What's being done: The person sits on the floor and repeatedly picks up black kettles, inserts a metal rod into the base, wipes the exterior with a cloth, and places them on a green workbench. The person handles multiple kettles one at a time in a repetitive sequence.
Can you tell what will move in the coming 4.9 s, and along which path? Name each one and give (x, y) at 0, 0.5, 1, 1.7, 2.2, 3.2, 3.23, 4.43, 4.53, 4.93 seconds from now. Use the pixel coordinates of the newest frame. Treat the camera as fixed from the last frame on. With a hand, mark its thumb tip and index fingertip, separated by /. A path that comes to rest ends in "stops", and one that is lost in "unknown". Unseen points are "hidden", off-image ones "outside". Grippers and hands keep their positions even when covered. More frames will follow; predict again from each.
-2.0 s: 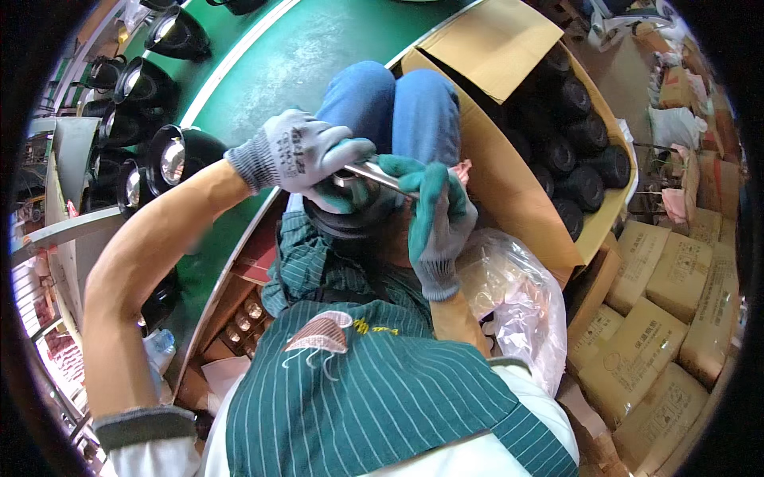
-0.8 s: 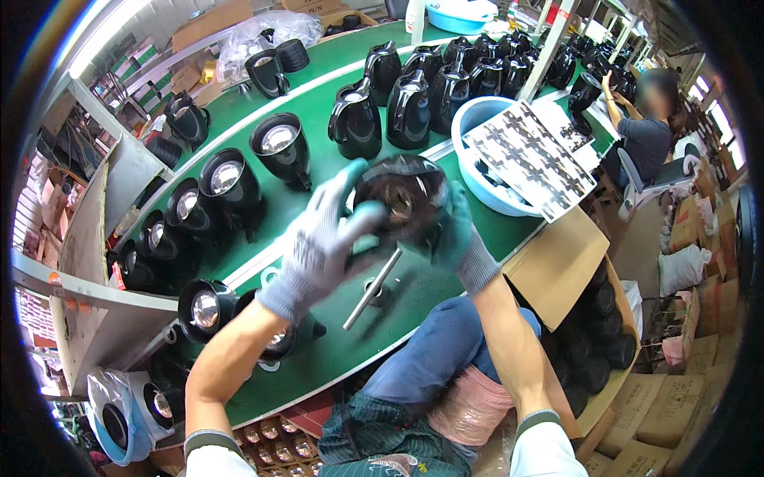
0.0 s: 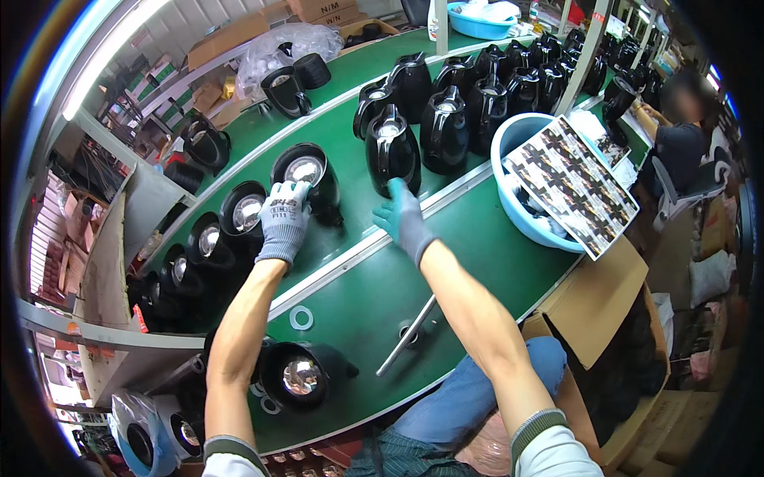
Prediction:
metal T-handle wrench: (408, 334) (408, 334) (408, 334) (408, 334) (408, 334) (408, 334) (408, 334) (408, 334) (408, 334) (404, 318)
black kettle: (307, 181) (423, 276) (426, 409) (406, 395) (433, 417) (435, 438) (435, 441) (493, 421) (511, 432) (479, 447)
round black threaded base cap: hidden hidden hidden (600, 337) (535, 447) (523, 469) (524, 474) (566, 399) (553, 409) (501, 443)
left hand: (307, 209)/(305, 188) (364, 370)/(359, 344) (410, 393)/(413, 377) (404, 391)/(409, 377) (394, 392)/(407, 385) (389, 419)/(400, 390) (389, 418)/(399, 391) (459, 463)/(464, 443) (438, 472)/(459, 462) (413, 332)/(400, 309)
right hand: (396, 175)/(388, 188) (449, 350)/(460, 320) outside (587, 343)/(619, 333) outside/(560, 414) outside/(555, 436) outside/(551, 433) (569, 415)/(565, 375) (576, 418)/(564, 373) (485, 469)/(532, 408)

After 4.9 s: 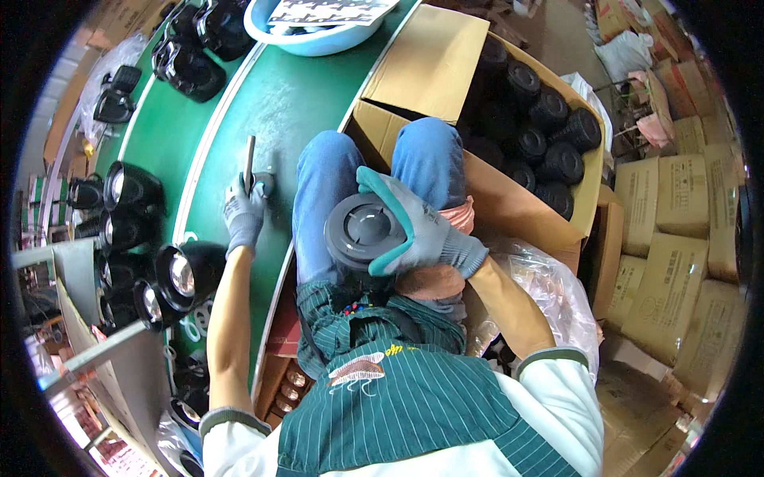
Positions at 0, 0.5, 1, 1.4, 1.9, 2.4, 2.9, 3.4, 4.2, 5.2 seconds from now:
metal T-handle wrench: (252, 179) (372, 208) (356, 246) (356, 238) (357, 187) (363, 180) (357, 230) (266, 153) (254, 172) (254, 172)
black kettle: (364, 253) (378, 259) (358, 273) (356, 267) (336, 240) (347, 257) (355, 271) (361, 266) (174, 126) (168, 106)
black kettle: (191, 273) (191, 273) (191, 273) (191, 273) (191, 273) (191, 273) (191, 273) (191, 273) (191, 273) (195, 218)
round black threaded base cap: (363, 229) (379, 242) (358, 257) (354, 255) (353, 256) (352, 258) (351, 259) (353, 249) hidden hidden
left hand: (263, 184)/(244, 174) (369, 252)/(347, 198) (313, 204)/(335, 191) (383, 165)/(397, 155) (374, 200)/(347, 157) (393, 231)/(356, 212) (361, 259)/(346, 214) (287, 170)/(256, 146) (182, 157)/(154, 141) (165, 293)/(138, 263)
right hand: (376, 271)/(369, 172) (407, 141)/(367, 139) (432, 232)/(391, 225) (372, 366)/(365, 341) (323, 319)/(292, 277) (363, 151)/(352, 155) (397, 218)/(397, 192) (359, 294)/(361, 229) (252, 115)/(249, 119) (248, 204)/(251, 180)

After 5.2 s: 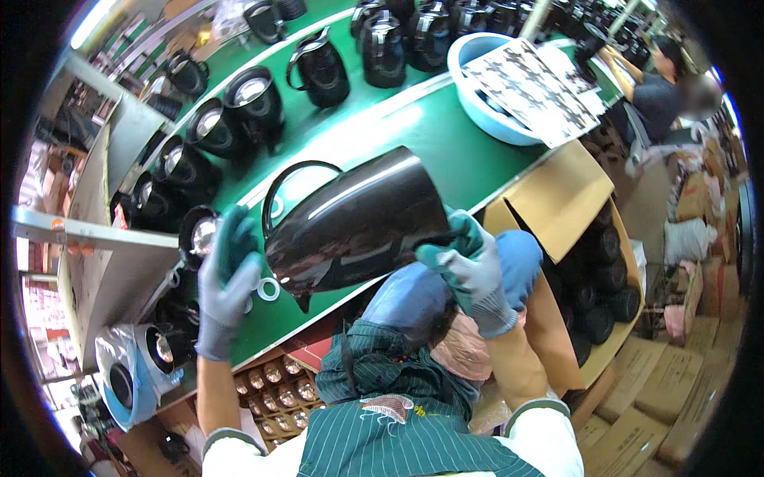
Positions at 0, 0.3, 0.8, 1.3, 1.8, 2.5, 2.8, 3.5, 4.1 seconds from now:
black kettle: (356, 223) (446, 294) (383, 265) (404, 281) (435, 306) (427, 300) (435, 290) (415, 282) (425, 294)
round black threaded base cap: hidden hidden hidden (589, 259) (516, 323) (511, 317) (513, 294) (486, 293) (516, 319)
left hand: (256, 260)/(239, 207) (386, 271)/(378, 212) (398, 266)/(401, 250) (407, 285)/(414, 277) (412, 302)/(424, 298) (381, 270)/(390, 258) (380, 265)/(381, 241) (366, 255)/(374, 243) (366, 275)/(374, 261)
right hand: (424, 253)/(432, 231) (505, 328)/(506, 288) (574, 270)/(577, 261) (573, 268)/(605, 259) (497, 385)/(543, 288) (486, 379)/(509, 293) (501, 333)/(512, 277) (474, 355)/(493, 294) (484, 388)/(538, 287)

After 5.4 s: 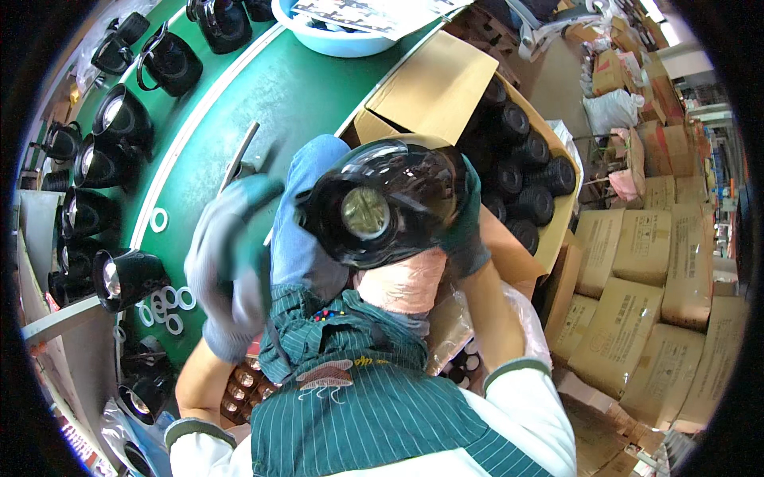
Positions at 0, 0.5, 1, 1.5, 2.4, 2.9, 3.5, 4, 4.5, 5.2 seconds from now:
metal T-handle wrench: (239, 161) (239, 161) (239, 161) (268, 179) (342, 224) (330, 257) (385, 252) (350, 217) (304, 225) (319, 262)
black kettle: (382, 203) (428, 224) (390, 227) (369, 232) (341, 269) (329, 288) (350, 287) (357, 262) (311, 280) (317, 293)
round black threaded base cap: hidden hidden hidden hidden (344, 252) (334, 266) (354, 266) (362, 250) (324, 273) (321, 290)
left hand: (271, 250)/(278, 191) (412, 302)/(392, 242) (367, 345)/(324, 287) (250, 274)/(194, 187) (319, 261)/(319, 211) (297, 232)/(308, 215) (440, 210)/(443, 209) (337, 249)/(311, 231) (332, 250)/(295, 253) (315, 297)/(316, 240)
right hand: (418, 184)/(407, 153) (433, 233)/(418, 195) (444, 236)/(429, 205) (450, 213)/(427, 187) (419, 177)/(380, 158) (421, 230)/(378, 261) (348, 381)/(356, 353) (329, 354)/(302, 321) (367, 233)/(351, 197) (375, 256)/(355, 242)

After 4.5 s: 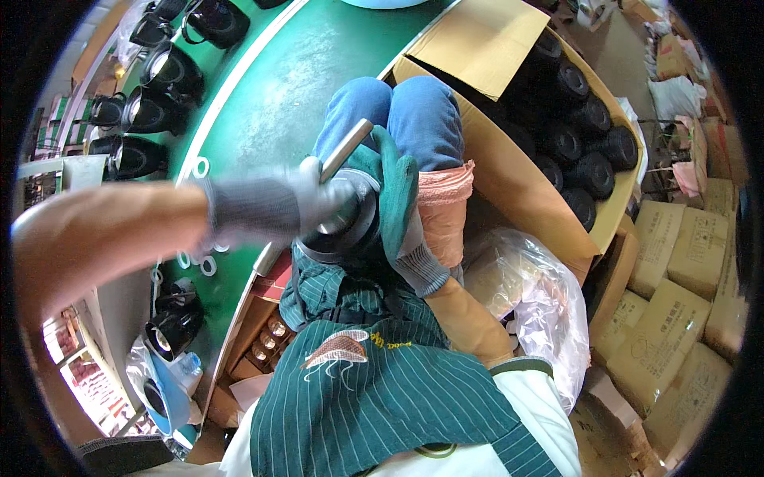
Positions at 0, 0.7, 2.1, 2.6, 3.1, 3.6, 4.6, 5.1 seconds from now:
metal T-handle wrench: (331, 167) (341, 208) (230, 155) stops
black kettle: (340, 227) (342, 241) (238, 37) (238, 10) stops
black kettle: (173, 72) (173, 72) (173, 72) (168, 66) (210, 79) (331, 173) (334, 181) (306, 217)
round black threaded base cap: (340, 212) (334, 230) hidden hidden hidden hidden hidden hidden
round black threaded base cap: hidden hidden hidden hidden hidden hidden (532, 96) (370, 208)
left hand: (346, 186)/(313, 191) (332, 239)/(336, 178) (229, 33)/(211, 27) (186, 64)/(173, 50) (174, 124)/(171, 99) (277, 175)/(243, 121) (324, 199)/(329, 185) (297, 207)/(307, 194)
right hand: (387, 170)/(376, 136) (388, 192)/(371, 179) (259, 35)/(244, 59) (255, 10)/(247, 28) (247, 79)/(213, 50) (390, 239)/(431, 148) (507, 117)/(548, 84) (378, 299)/(369, 140)

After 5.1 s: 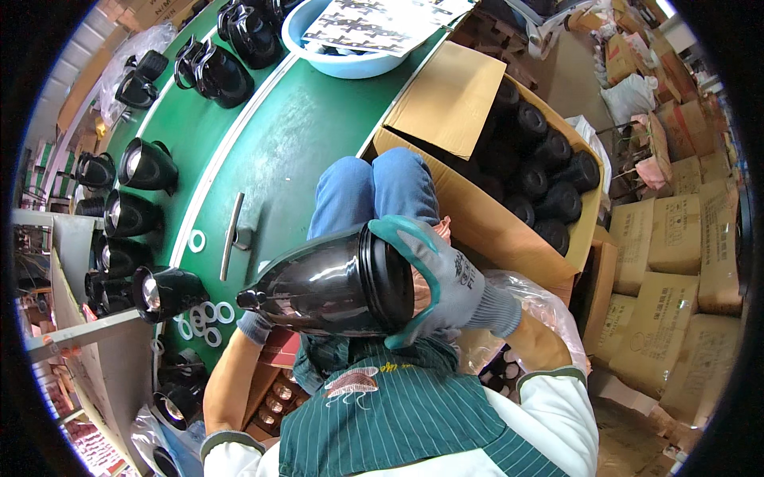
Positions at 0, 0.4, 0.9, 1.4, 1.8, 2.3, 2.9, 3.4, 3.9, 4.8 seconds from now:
metal T-handle wrench: (234, 236) (234, 236) (234, 236) (234, 236) (234, 236) (234, 236) (363, 216) (394, 250) (364, 265) (218, 233)
black kettle: (316, 286) (318, 278) (324, 264) (312, 255) (319, 255) (410, 257) (371, 277) (397, 284) (360, 284) (389, 240)
round black threaded base cap: (387, 278) (390, 257) (402, 258) (390, 235) (399, 223) (409, 223) (372, 266) (396, 273) (363, 279) hidden
left hand: (304, 276)/(311, 264) (278, 266)/(277, 247) (282, 247)/(285, 228) (260, 245)/(261, 225) (254, 248)/(250, 228) (306, 267)/(313, 231) (346, 252)/(347, 197) (383, 273)/(376, 243) (391, 211)/(416, 200) (228, 243)/(216, 241)
right hand: (400, 350)/(381, 223) (385, 304)/(377, 216) (418, 279)/(414, 218) (391, 276)/(384, 228) (410, 244)/(396, 173) (403, 230)/(402, 190) (448, 214)/(416, 195) (415, 218)/(384, 194) (367, 393)/(368, 364) (449, 236)/(443, 199)

